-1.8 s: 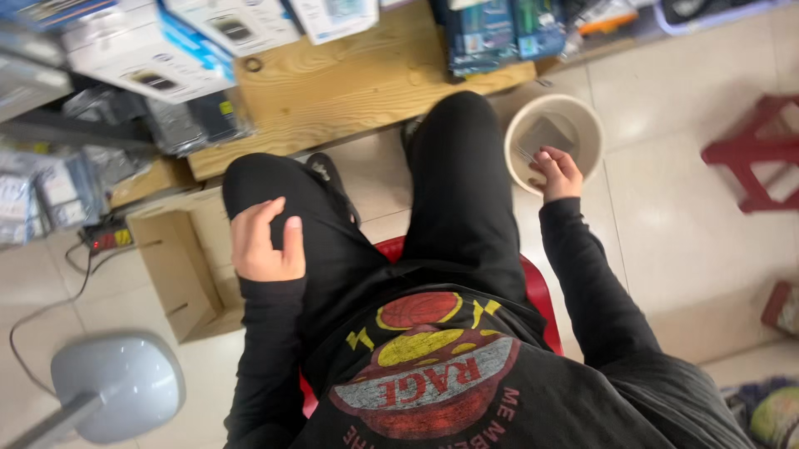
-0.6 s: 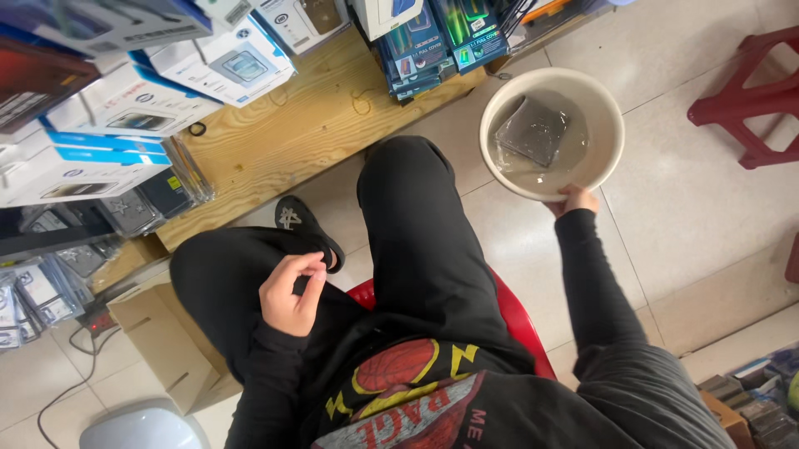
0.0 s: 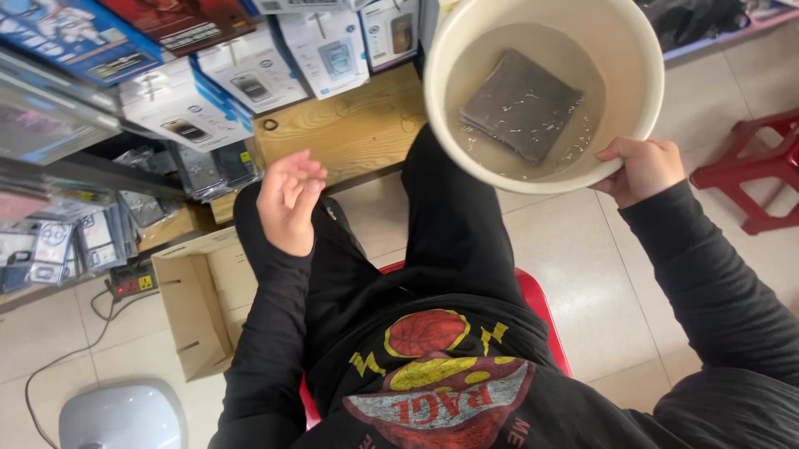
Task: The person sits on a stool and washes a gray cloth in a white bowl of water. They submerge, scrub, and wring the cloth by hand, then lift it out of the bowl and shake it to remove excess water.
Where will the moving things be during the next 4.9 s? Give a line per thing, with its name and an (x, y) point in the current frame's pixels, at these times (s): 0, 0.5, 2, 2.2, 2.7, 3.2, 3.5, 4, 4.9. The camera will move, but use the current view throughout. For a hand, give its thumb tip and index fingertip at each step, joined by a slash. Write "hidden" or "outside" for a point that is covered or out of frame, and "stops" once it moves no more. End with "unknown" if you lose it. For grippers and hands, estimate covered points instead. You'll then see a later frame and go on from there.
white plastic bowl: (543, 85) (385, 156) (371, 186) stops
gray cloth: (521, 106) (521, 106) (521, 106) (521, 106) (521, 106) (521, 106) (521, 106) (521, 106) (359, 214)
left hand: (318, 178)/(310, 158) (295, 135)/(283, 115) (438, 227)/(416, 208) (518, 250)/(491, 231) (592, 439)/(586, 403) (522, 301)/(500, 298) (314, 145)/(299, 136) (314, 135)/(296, 153) (308, 169)/(304, 156)
right hand: (603, 157)/(599, 144) (449, 202)/(452, 189) (353, 102)/(388, 102) (356, 101)/(388, 104) (349, 100)/(383, 103) (352, 96)/(385, 105) (366, 103)/(368, 108) (250, 416)/(260, 416) (362, 189)/(364, 197)

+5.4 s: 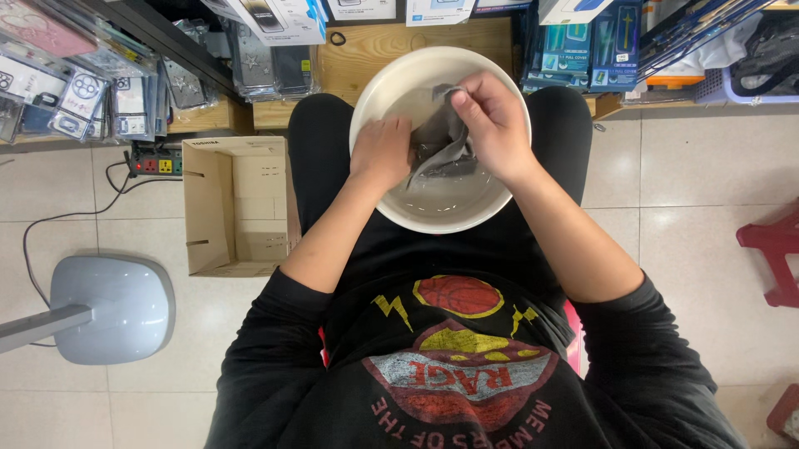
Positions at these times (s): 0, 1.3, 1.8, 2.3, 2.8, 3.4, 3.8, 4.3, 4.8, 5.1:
gray cloth: (438, 141) (435, 159) (433, 170) (433, 160) (434, 155) (426, 172) (424, 172) (433, 153) (437, 152) (430, 150)
left hand: (409, 148)/(404, 138) (414, 142)/(406, 135) (427, 121)/(438, 138) (434, 135)/(423, 136) (419, 129)/(411, 131) (428, 112)/(435, 128) (424, 112)/(433, 127) (419, 153)/(409, 126) (430, 139)/(420, 141) (430, 116)/(431, 121)
right hand: (457, 93)/(461, 105) (463, 133)/(463, 136) (437, 119)/(432, 136) (446, 124)/(460, 120) (465, 120)/(463, 132) (429, 121)/(424, 140) (430, 125)/(425, 144) (448, 164)/(452, 152) (466, 110)/(460, 126) (440, 119)/(430, 128)

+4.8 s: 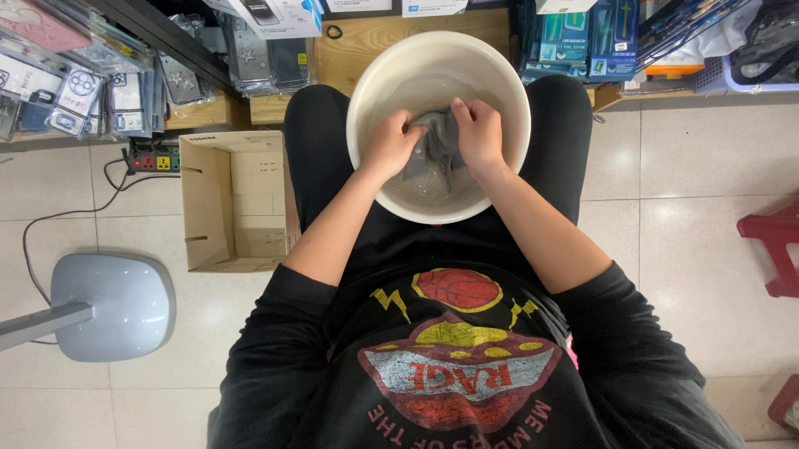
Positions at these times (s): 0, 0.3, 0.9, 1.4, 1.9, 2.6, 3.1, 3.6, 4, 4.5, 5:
gray cloth: (433, 143) (426, 142) (428, 139) (426, 123) (431, 122) (427, 137) (428, 135) (424, 136) (429, 122) (433, 109) (433, 132)
left hand: (426, 130)/(416, 132) (426, 107)/(427, 112) (421, 113)/(427, 132) (414, 118)/(400, 106) (403, 121)/(411, 113) (417, 93)/(435, 101) (420, 95)/(430, 115) (407, 78)/(413, 106) (406, 125)/(405, 109) (410, 81)/(406, 94) (423, 94)/(439, 108)
right hand: (462, 100)/(456, 117) (436, 110)/(426, 120) (438, 97)/(430, 120) (434, 110)/(458, 79) (458, 111)/(445, 95) (432, 91)/(427, 106) (437, 99)/(429, 112) (430, 99)/(426, 118) (446, 128)/(455, 116) (462, 77)/(462, 101) (444, 77)/(439, 98)

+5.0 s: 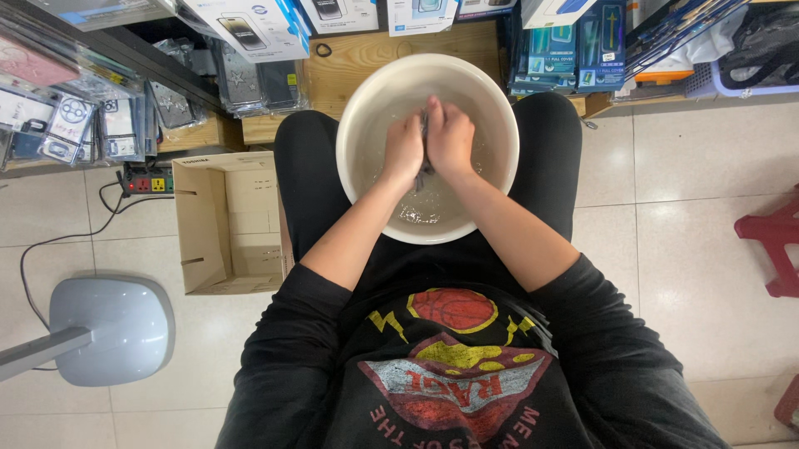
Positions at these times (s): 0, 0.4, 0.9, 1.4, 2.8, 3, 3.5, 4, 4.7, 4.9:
gray cloth: (424, 152) (432, 154) (429, 123) (434, 117) (422, 163) (436, 174) (433, 155) (428, 159) stops
left hand: (413, 114)/(429, 127) (424, 117)/(440, 133) (419, 125)/(411, 115) (407, 89)/(404, 103) (424, 119)/(434, 130) (439, 132)/(452, 146) (420, 147)/(404, 145) (428, 113)/(434, 132) (427, 138)/(411, 139) (420, 152)/(404, 144)
right hand: (432, 99)/(428, 118) (442, 101)/(435, 124) (432, 123)/(462, 109) (474, 104)/(473, 106) (424, 124)/(427, 151) (441, 108)/(443, 133) (456, 140)/(459, 129) (432, 121)/(431, 140) (441, 137)/(458, 113) (443, 151)/(453, 145)

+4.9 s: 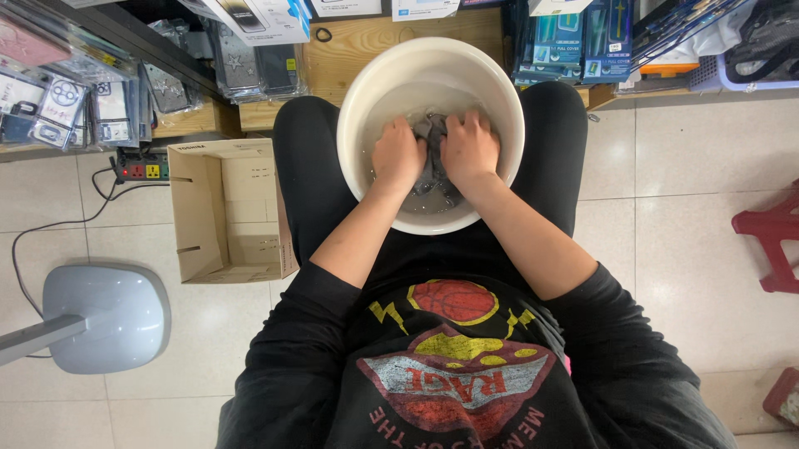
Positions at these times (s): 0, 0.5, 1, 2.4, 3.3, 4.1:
gray cloth: (433, 152) (435, 156) (427, 150) (434, 135) (439, 151) (431, 162)
left hand: (421, 141)/(405, 133) (431, 105)/(443, 125) (423, 108)/(437, 118) (423, 166)/(415, 136) (428, 101)/(441, 112) (422, 109)/(437, 128)
right hand: (445, 140)/(456, 134) (441, 102)/(438, 114) (432, 120)/(428, 135) (456, 150)/(452, 142) (446, 97)/(446, 121) (437, 111)/(425, 137)

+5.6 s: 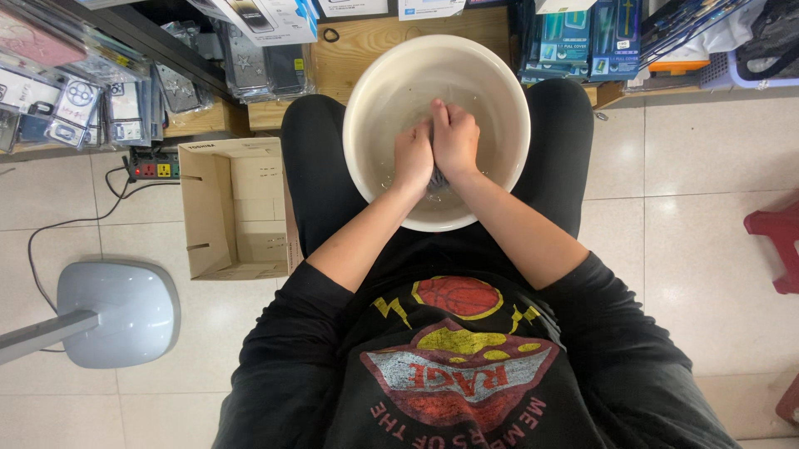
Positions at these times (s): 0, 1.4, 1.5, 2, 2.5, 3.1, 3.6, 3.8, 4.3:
gray cloth: (433, 156) (438, 145) (437, 143) (438, 141) (443, 150) (438, 155) (446, 120) (433, 116) (432, 114)
left hand: (426, 124)/(443, 137) (443, 123)/(434, 131) (428, 136)/(420, 136) (426, 131)/(414, 136) (436, 110)/(450, 120) (433, 105)/(447, 115) (441, 107)/(432, 94) (424, 111)/(420, 98) (417, 128)/(415, 117)
right hand: (436, 105)/(434, 125) (450, 111)/(457, 111) (452, 133)/(458, 114) (455, 117)/(465, 110) (448, 98)/(447, 117) (442, 111)/(440, 131) (456, 113)/(465, 91) (455, 130)/(449, 105) (444, 138)/(442, 132)

